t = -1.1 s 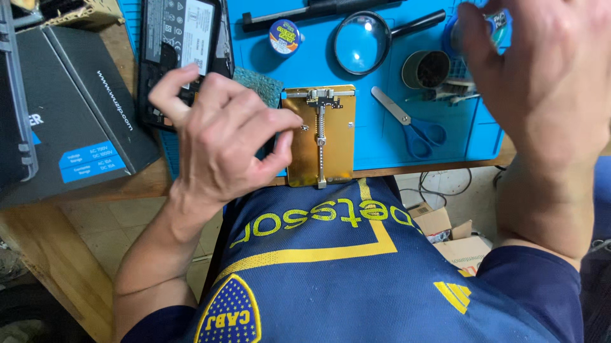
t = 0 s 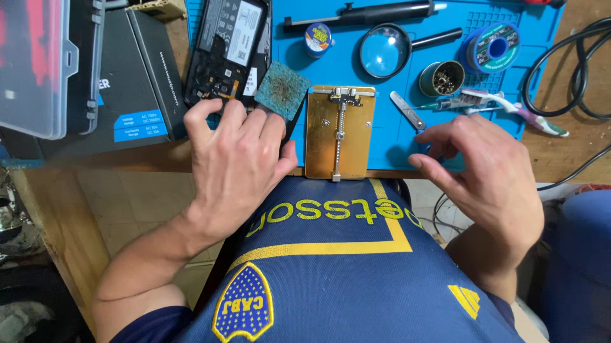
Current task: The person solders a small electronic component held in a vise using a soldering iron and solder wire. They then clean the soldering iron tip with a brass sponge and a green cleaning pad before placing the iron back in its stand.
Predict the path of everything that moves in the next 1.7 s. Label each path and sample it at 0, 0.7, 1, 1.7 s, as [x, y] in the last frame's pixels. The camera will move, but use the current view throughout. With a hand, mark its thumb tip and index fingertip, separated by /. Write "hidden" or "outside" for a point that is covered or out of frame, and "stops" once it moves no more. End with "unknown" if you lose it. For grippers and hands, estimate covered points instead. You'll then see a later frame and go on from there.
black tweezers: [292, 124] [287, 131] [278, 145] [425, 128]
small white and pink spool: hidden [269, 118] [268, 127] [290, 137]
left hand: [286, 137]/[271, 142] [276, 140]/[263, 145] [264, 145]/[253, 154] [310, 128]/[311, 116]
right hand: [410, 162]/[423, 143] [387, 165]/[393, 147] [366, 165]/[373, 148] [408, 136]/[420, 125]

